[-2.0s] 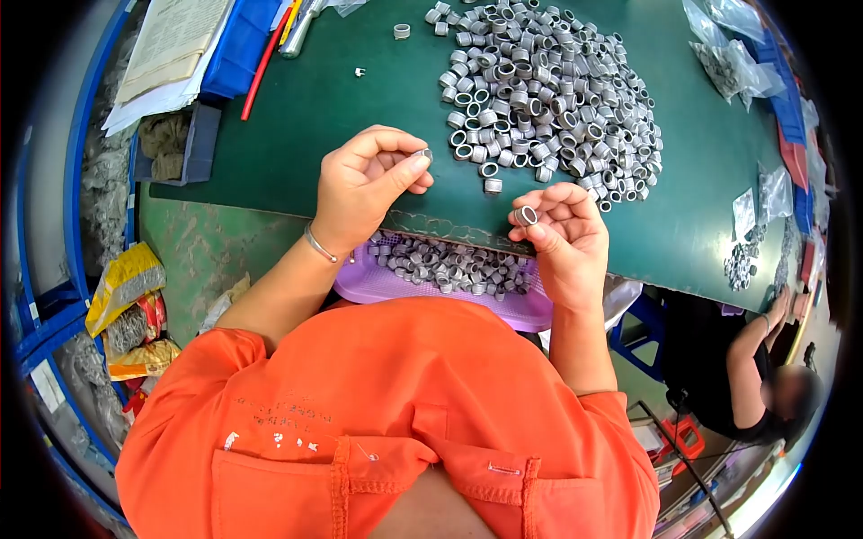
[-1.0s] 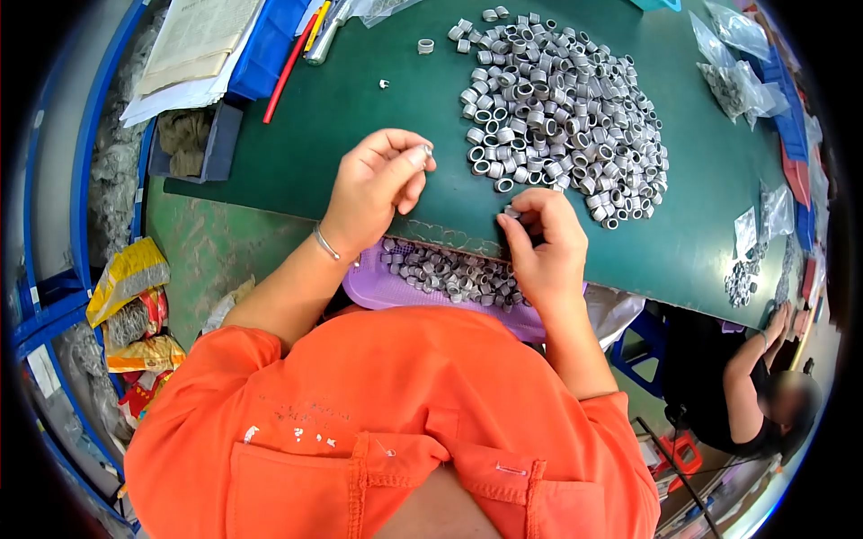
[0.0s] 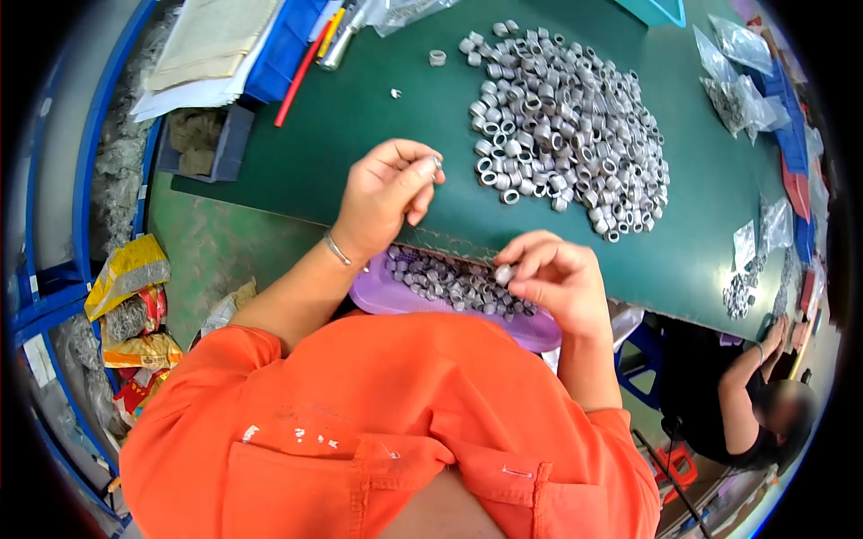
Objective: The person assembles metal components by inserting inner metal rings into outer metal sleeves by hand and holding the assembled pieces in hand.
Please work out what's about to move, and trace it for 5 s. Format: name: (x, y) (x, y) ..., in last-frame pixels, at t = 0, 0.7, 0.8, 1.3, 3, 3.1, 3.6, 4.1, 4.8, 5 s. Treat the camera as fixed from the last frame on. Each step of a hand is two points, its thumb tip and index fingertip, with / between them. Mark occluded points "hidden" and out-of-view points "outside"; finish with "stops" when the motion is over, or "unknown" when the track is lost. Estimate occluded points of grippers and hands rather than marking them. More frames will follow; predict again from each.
grey metal sleeve: (510, 197) (520, 227) (523, 230) hidden hidden hidden hidden hidden hidden hidden
grey metal sleeve: hidden hidden hidden hidden (563, 247) (542, 279) hidden hidden hidden hidden
grey metal sleeve: hidden hidden hidden hidden (539, 225) (539, 225) (554, 236) (559, 249) hidden hidden
grey metal sleeve: hidden hidden hidden hidden (527, 231) (527, 231) (527, 231) (527, 231) (541, 244) (542, 246)
right hand: (515, 281)/(524, 269) (523, 236)/(524, 213) (526, 242)/(525, 218) (484, 200)/(471, 169) (570, 257)/(579, 225) (560, 267)/(554, 253) (553, 245)/(571, 217) (562, 258)/(566, 241) (542, 254)/(546, 232) (544, 254)/(544, 232)

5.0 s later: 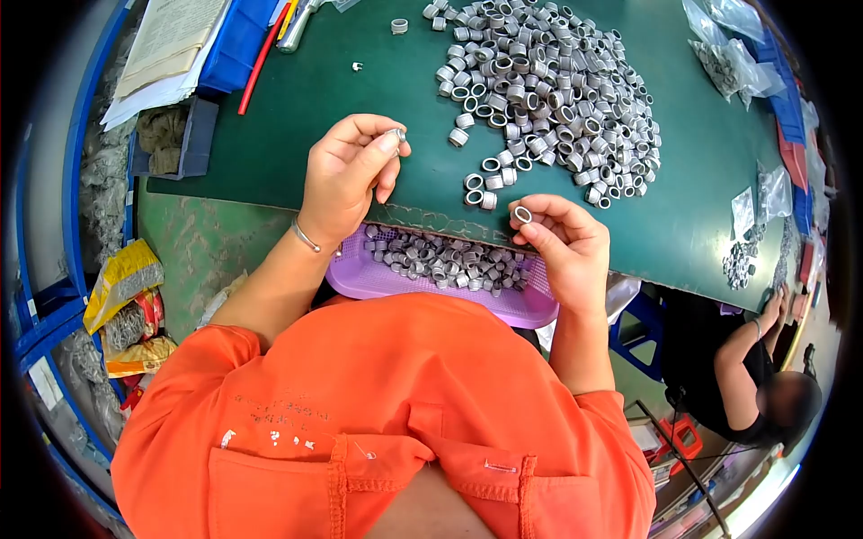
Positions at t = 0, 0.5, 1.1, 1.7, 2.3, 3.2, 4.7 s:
handful of small metal rings: (399, 135) (399, 134) (398, 135) (399, 134) (395, 136) (451, 254) hidden
grey metal sleeve: (488, 201) (488, 201) (526, 213) hidden hidden hidden hidden
left hand: (389, 135)/(400, 130) (389, 135)/(402, 130) (389, 136)/(402, 130) (388, 134)/(402, 129) (385, 136)/(398, 130) (449, 212)/(483, 239) unknown
right hand: (526, 223)/(525, 200) (521, 235)/(506, 228) (531, 215)/(530, 197) (521, 229)/(511, 228) (504, 208)/(506, 196) (477, 255)/(487, 240) (516, 191)/(525, 175)

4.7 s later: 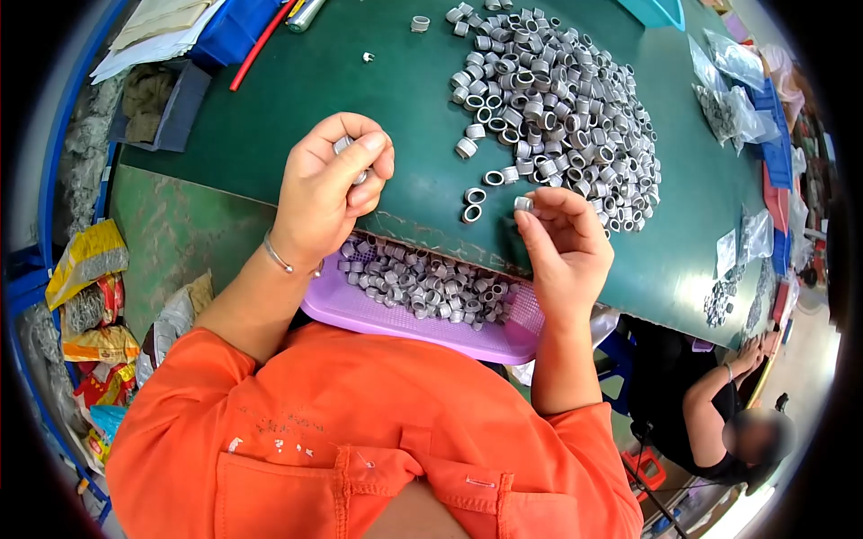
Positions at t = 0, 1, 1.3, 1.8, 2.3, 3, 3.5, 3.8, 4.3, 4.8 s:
grey metal sleeve: (494, 178) (516, 207) (523, 218) hidden hidden hidden hidden hidden hidden hidden
grey metal sleeve: (510, 174) (510, 174) (510, 174) (510, 174) (516, 217) hidden hidden hidden hidden hidden
grey metal sleeve: (472, 213) (472, 213) (472, 213) (472, 213) (472, 213) (480, 214) (501, 232) hidden hidden hidden
grey metal sleeve: (475, 195) (475, 195) (475, 195) (475, 195) (475, 195) (475, 195) (475, 195) (475, 195) (492, 208) hidden
right hand: (523, 213)/(535, 197) (523, 215)/(522, 191) (526, 227)/(528, 200) (519, 203)/(521, 187) (514, 228)/(517, 201) (479, 222)/(490, 204) (499, 241)/(507, 216) (490, 218)/(487, 207) (483, 216)/(486, 190) (454, 141)/(436, 100)

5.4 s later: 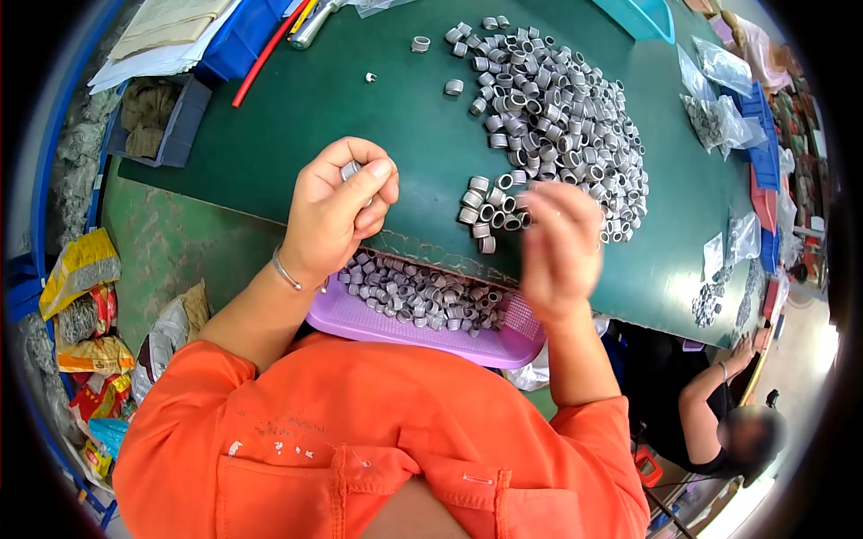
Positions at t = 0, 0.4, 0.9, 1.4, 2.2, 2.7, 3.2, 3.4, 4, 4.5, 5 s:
handful of small metal rings: (353, 177) hidden hidden hidden (407, 240) (389, 209) stops
grey metal sleeve: hidden (546, 223) (544, 253) hidden hidden hidden hidden hidden hidden hidden hidden
grey metal sleeve: hidden hidden (536, 234) (536, 234) (544, 230) (506, 289) hidden hidden hidden hidden hidden
grey metal sleeve: hidden (526, 221) (526, 221) (526, 221) (526, 221) (526, 221) (545, 244) (550, 255) hidden hidden hidden
grey metal sleeve: hidden hidden hidden hidden (539, 214) (539, 214) (539, 214) (539, 214) (532, 222) (514, 295) hidden
grey metal sleeve: hidden (511, 226) (511, 226) (511, 226) (511, 226) (511, 226) (511, 226) (511, 226) (511, 226) (511, 226) (534, 242)
right hand: (532, 221)/(531, 197) (539, 232)/(553, 211) (545, 261)/(547, 239) (538, 248)/(546, 237) (542, 237)/(557, 221) (534, 275)/(534, 269) (541, 255)/(548, 231) (546, 265)/(555, 245) (541, 227)/(546, 218) (538, 266)/(542, 261) (540, 247)/(538, 226)

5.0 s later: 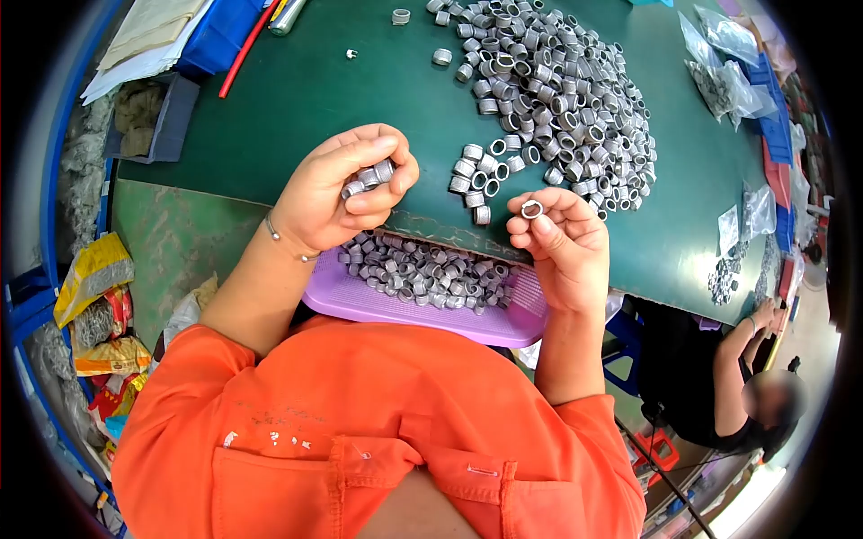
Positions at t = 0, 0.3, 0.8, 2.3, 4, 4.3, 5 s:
grey metal sleeve: (531, 209) (521, 235) hidden hidden hidden hidden hidden
grey metal sleeve: (481, 214) (481, 214) (511, 217) hidden hidden hidden hidden
right hand: (538, 214)/(535, 191) (530, 236)/(533, 223) (515, 222)/(513, 202) (486, 218)/(493, 200) (499, 219)/(540, 180) (509, 227)/(525, 186) (485, 198)/(488, 170)

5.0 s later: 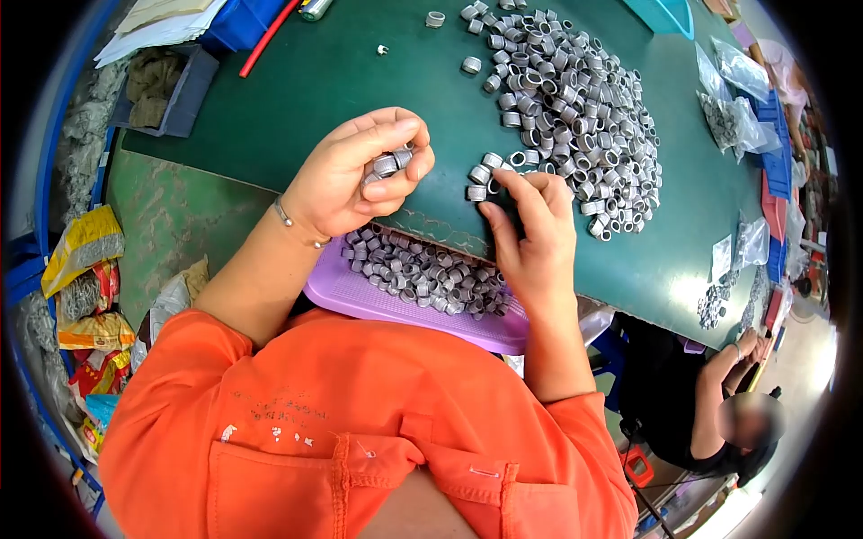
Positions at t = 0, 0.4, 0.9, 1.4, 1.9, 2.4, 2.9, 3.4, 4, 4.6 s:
handful of small metal rings: (388, 164) (387, 163) (388, 165) (393, 154) (394, 176) (396, 197) (389, 192) stops
grey metal sleeve: (495, 186) (523, 221) hidden hidden hidden hidden hidden hidden hidden hidden
grey metal sleeve: (476, 193) (476, 193) (461, 215) (454, 211) (466, 229) hidden hidden hidden hidden hidden
grey metal sleeve: hidden hidden (477, 193) (508, 218) (508, 258) hidden hidden hidden hidden hidden
grey metal sleeve: hidden hidden hidden hidden hidden hidden hidden (538, 170) (538, 170) (535, 194)
left hand: (404, 119)/(421, 136) (402, 117)/(424, 136) (401, 118)/(422, 136) (430, 160)/(435, 164) (458, 237)/(468, 220) (430, 191)/(437, 182) (422, 178)/(428, 169) stops
right hand: (501, 209)/(509, 182) (519, 231)/(530, 206) (488, 213)/(491, 197) (510, 229)/(517, 207) (527, 258)/(529, 243) (522, 207)/(536, 187) (526, 235)/(519, 227) (528, 223)/(539, 198) (542, 234)/(540, 207) (539, 204)/(542, 184)

